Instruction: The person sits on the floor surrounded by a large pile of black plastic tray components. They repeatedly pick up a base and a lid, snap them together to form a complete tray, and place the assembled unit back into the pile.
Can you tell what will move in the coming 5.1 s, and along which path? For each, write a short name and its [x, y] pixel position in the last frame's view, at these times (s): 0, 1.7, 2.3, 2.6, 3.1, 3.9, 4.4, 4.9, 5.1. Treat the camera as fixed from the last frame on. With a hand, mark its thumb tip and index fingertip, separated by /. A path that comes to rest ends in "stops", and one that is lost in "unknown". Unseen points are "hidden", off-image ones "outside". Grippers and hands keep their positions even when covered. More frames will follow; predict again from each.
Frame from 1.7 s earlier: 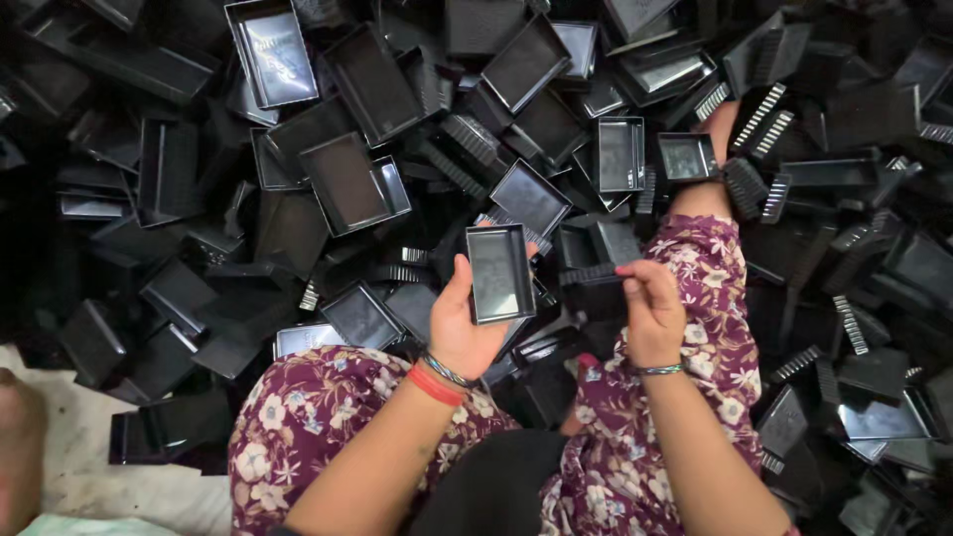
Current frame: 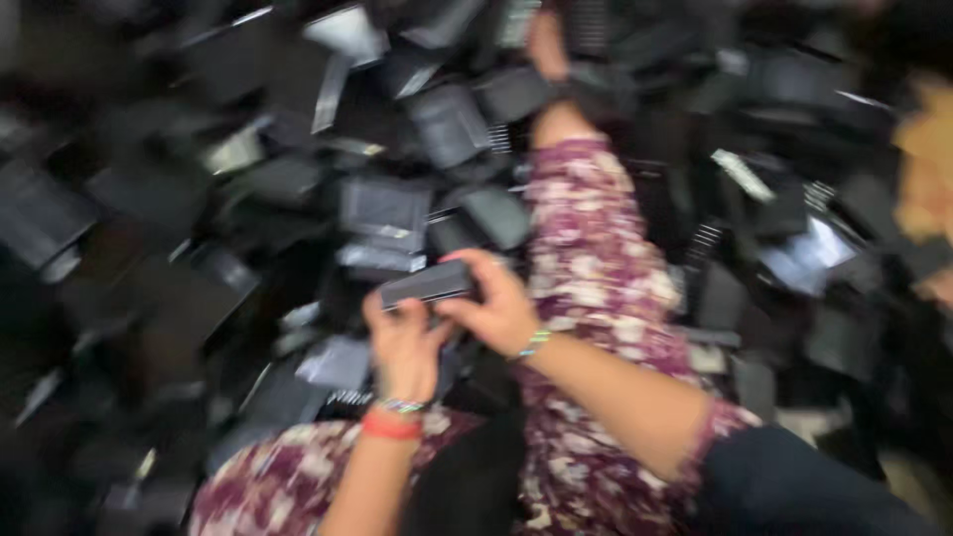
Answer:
black plastic tray base: [424, 292] [384, 364] [466, 396] stops
black ribbed tray lid: [427, 278] [387, 358] [466, 392] stops
black ribbed tray lid: [384, 262] [384, 262] [384, 262] [384, 262] [384, 262] [384, 262] [384, 262] [366, 250] [344, 257]
left hand: [399, 300]/[394, 289] [325, 337]/[305, 315] [419, 357]/[414, 344] [420, 346]/[404, 319] [434, 325]/[404, 292] [452, 336]/[424, 302] [428, 289]/[402, 257] [407, 276]/[393, 243] [364, 282]/[343, 255]
right hand: [438, 304]/[440, 259] [427, 251]/[424, 254] [485, 228]/[463, 262] [489, 243]/[473, 270] [543, 379]/[529, 398] [517, 373]/[508, 398] [534, 250]/[516, 285] [488, 237]/[489, 192] [476, 230]/[502, 170]

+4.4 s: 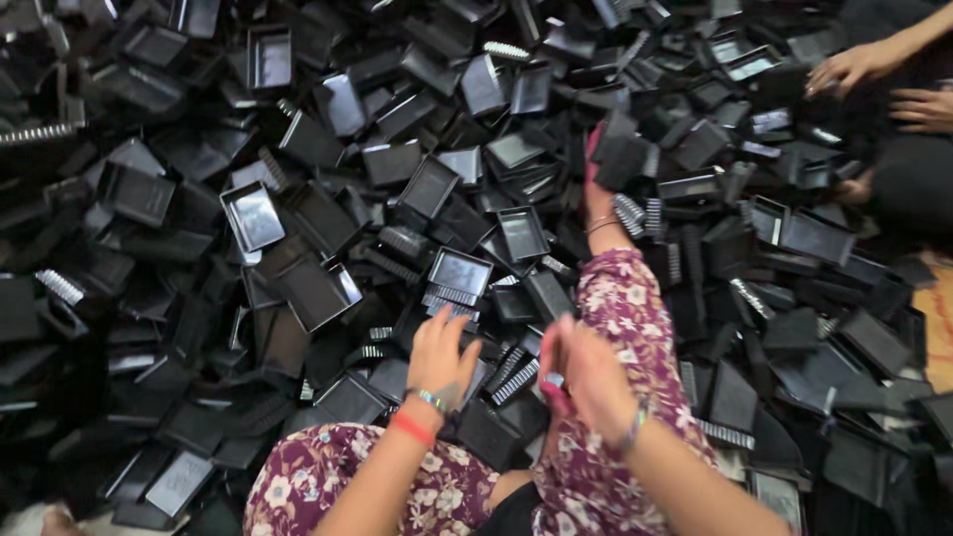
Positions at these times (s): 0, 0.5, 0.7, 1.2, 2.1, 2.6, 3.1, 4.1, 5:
black ribbed tray lid: [451, 298] [446, 296] [434, 293] [364, 294] [467, 320] [466, 329] [479, 323] [526, 355] [546, 434]
black plastic tray base: [460, 272] [460, 272] [460, 272] [466, 308] [476, 329] [472, 334] [485, 325] [529, 359] [546, 437]
left hand: [477, 346]/[463, 315] [463, 333]/[459, 303] [431, 325]/[421, 300] [357, 321]/[360, 282] [457, 333]/[449, 304] [488, 361]/[471, 309] [497, 347]/[479, 305] [520, 372]/[509, 350] [491, 334]/[477, 309]
right hand: [571, 324]/[551, 351] [535, 316]/[542, 281] [527, 300]/[554, 257] [484, 356]/[492, 347] [477, 369]/[478, 311] [495, 348]/[476, 335] [512, 331]/[495, 324] [543, 295]/[545, 325] [529, 308]/[525, 270]

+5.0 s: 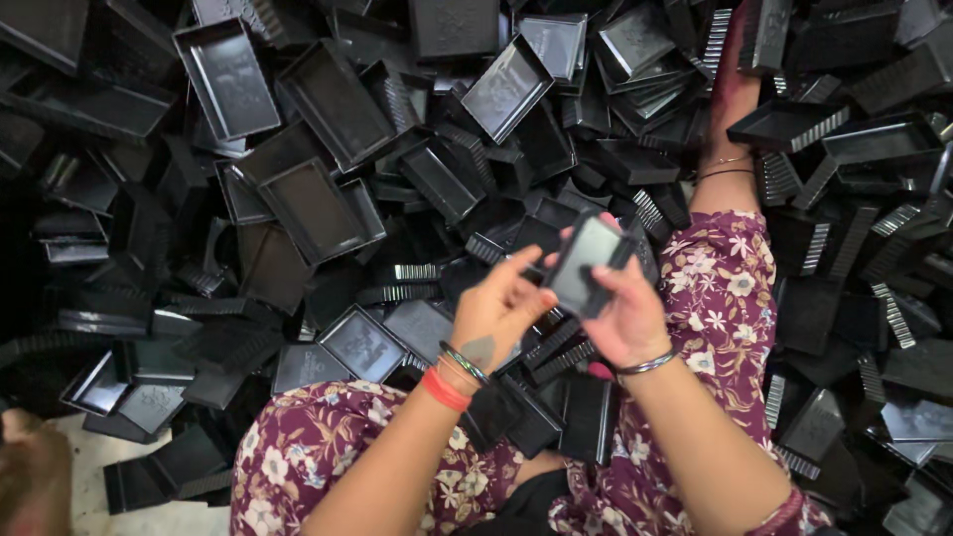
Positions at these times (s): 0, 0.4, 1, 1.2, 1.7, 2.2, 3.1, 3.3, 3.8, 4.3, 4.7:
black plastic tray base: [588, 265] [598, 264] [536, 277] [545, 279] [512, 279] [513, 352] [515, 485] stops
black ribbed tray lid: hidden [521, 246] [521, 280] [532, 282] [513, 270] [515, 345] [519, 482] stops
black plastic tray base: hidden hidden hidden hidden hidden hidden [543, 261] [533, 245] [416, 216] [508, 274] [499, 255]
black ribbed tray lid: hidden hidden hidden hidden hidden hidden hidden hidden hidden [549, 300] [519, 281]
left hand: [540, 291]/[525, 253] [507, 263]/[492, 242] [547, 304]/[538, 244] [557, 313]/[542, 246] [479, 261]/[464, 243] [493, 234]/[480, 234] [503, 286]/[516, 265] [493, 268]/[490, 254] [391, 237]/[423, 186] [500, 268]/[502, 219] [494, 281]/[489, 239]
right hand: [599, 272]/[599, 215] [633, 238]/[604, 199] [552, 281]/[542, 243] [559, 278]/[549, 243] [522, 307]/[524, 269] [483, 285]/[483, 275] [560, 299]/[552, 277] [558, 297]/[556, 289] [587, 204]/[586, 191] [573, 283]/[575, 280] [519, 322]/[527, 274]

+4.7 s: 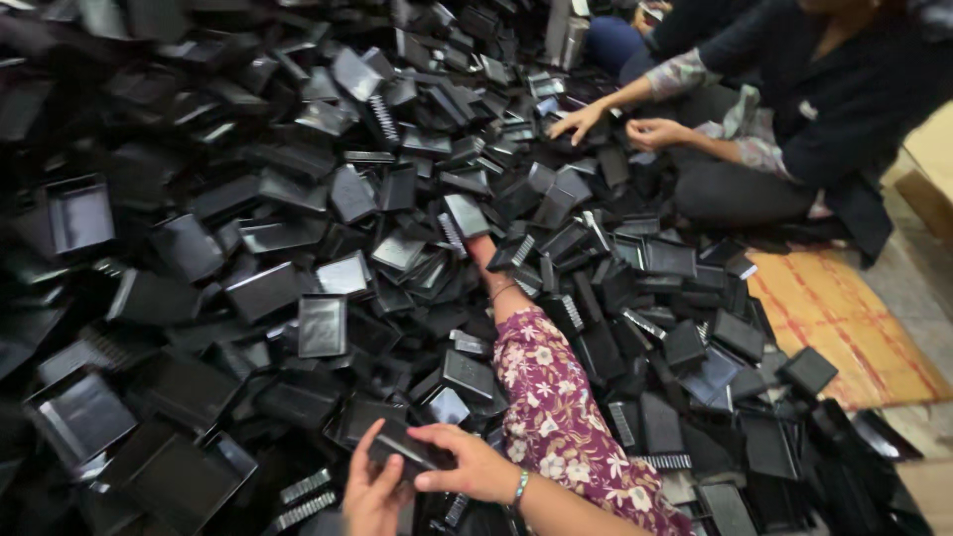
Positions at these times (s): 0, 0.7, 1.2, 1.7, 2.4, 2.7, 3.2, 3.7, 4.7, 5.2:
black plastic tray base: [380, 432] [385, 467] [411, 453] [415, 452] outside stops
black ribbed tray lid: [405, 444] [388, 458] [414, 447] [415, 445] outside stops
black ribbed tray lid: [301, 395] [301, 395] [301, 395] [301, 395] [301, 395] [389, 417] [391, 433] [384, 428] [412, 444] [445, 454]
black plastic tray base: hidden hidden [448, 407] [448, 407] [448, 407] [448, 407] [448, 407] [453, 395] [421, 446] [447, 459]
left hand: [397, 459]/[379, 424] [382, 485]/[358, 438] [422, 462]/[390, 424] [423, 449]/[397, 428] [357, 428]/[346, 394] [369, 431]/[364, 433] [418, 454]/[374, 423] [412, 444]/[376, 419] [432, 461]/[408, 414] [447, 443]/[425, 452]
right hand: [426, 481]/[415, 435] [417, 469]/[404, 447] [441, 447]/[424, 438] [451, 458]/[431, 431] [520, 370]/[511, 375] [530, 363]/[530, 351] [497, 394]/[488, 388] [493, 397]/[485, 372] [455, 467]/[433, 429] [477, 419]/[461, 420]

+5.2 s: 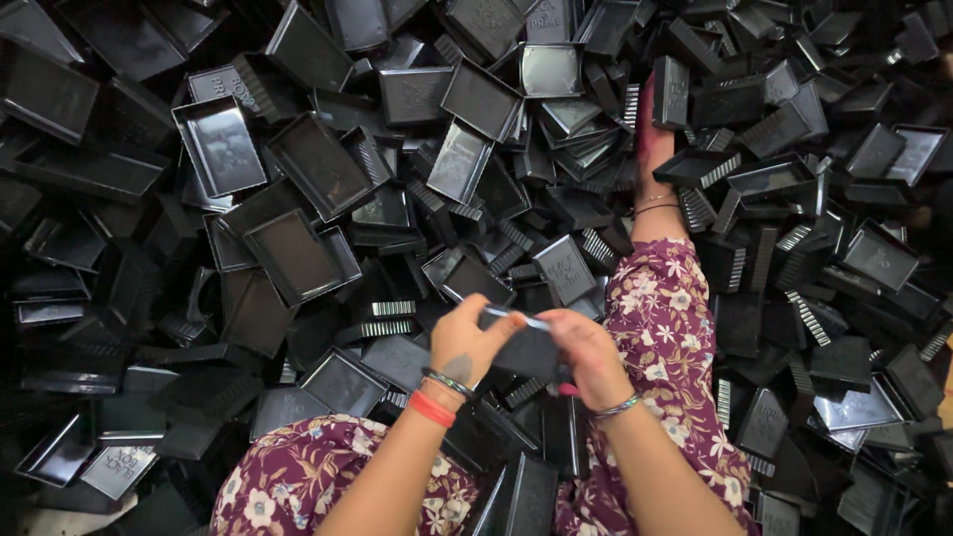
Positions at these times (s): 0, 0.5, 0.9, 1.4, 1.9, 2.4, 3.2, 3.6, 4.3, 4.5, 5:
black ribbed tray lid: hidden [464, 279] [451, 270] [440, 273] [499, 343] [439, 416] hidden hidden hidden hidden hidden
black plastic tray base: hidden hidden hidden hidden [528, 367] [534, 348] [504, 345] [481, 354] [479, 360] [505, 371] [506, 344]
black plastic tray half: [293, 258] [293, 258] [293, 258] [293, 258] [293, 258] [284, 243] [486, 349] [460, 340] [471, 360] hidden hidden
left hand: [524, 331]/[497, 327] [479, 315]/[471, 306] [458, 302]/[460, 290] [456, 308]/[447, 297] [502, 358]/[490, 359] [306, 233]/[239, 216] [497, 390]/[469, 315] [458, 350]/[426, 310] [436, 321]/[436, 327] [421, 322]/[416, 325] [459, 368]/[457, 359]
right hand: [563, 323]/[544, 315] [521, 320]/[534, 287] [493, 335]/[507, 299] [511, 338]/[520, 309] [493, 392]/[513, 309] [525, 322]/[515, 304] [496, 357]/[499, 318] [489, 368]/[484, 328] [485, 373]/[482, 344] [524, 359]/[511, 351] [498, 386]/[499, 324]

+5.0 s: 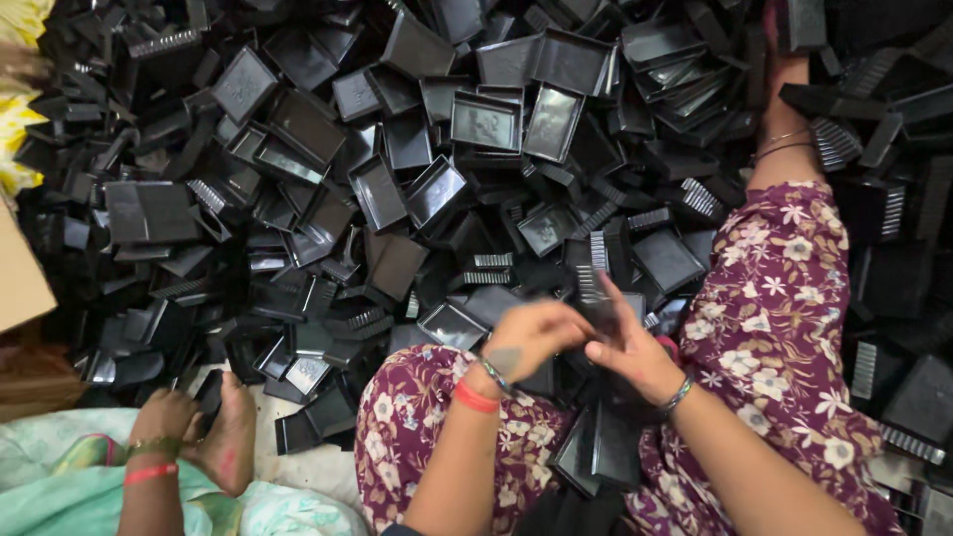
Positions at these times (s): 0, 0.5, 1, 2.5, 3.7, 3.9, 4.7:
black plastic tray base: [594, 293] [605, 318] [607, 307] [561, 414] stops
black ribbed tray lid: hidden [444, 270] [594, 303] [561, 409] stops
black plastic tray base: hidden hidden hidden [487, 260] [530, 318] [551, 312] [567, 310]
black ribbed tray lid: hidden hidden hidden [605, 313] [591, 285] [567, 309] [578, 306]
left hand: [554, 318]/[553, 311] [462, 273]/[447, 268] [606, 330]/[586, 311] [499, 271]/[486, 259] [523, 299]/[515, 272] [551, 309]/[545, 275] [559, 303]/[554, 275]
right hand: [592, 337]/[596, 281] [629, 318]/[600, 275] [619, 305]/[605, 275] [638, 287]/[625, 279] [601, 321]/[591, 276] [580, 340]/[579, 288] [599, 331]/[589, 289]

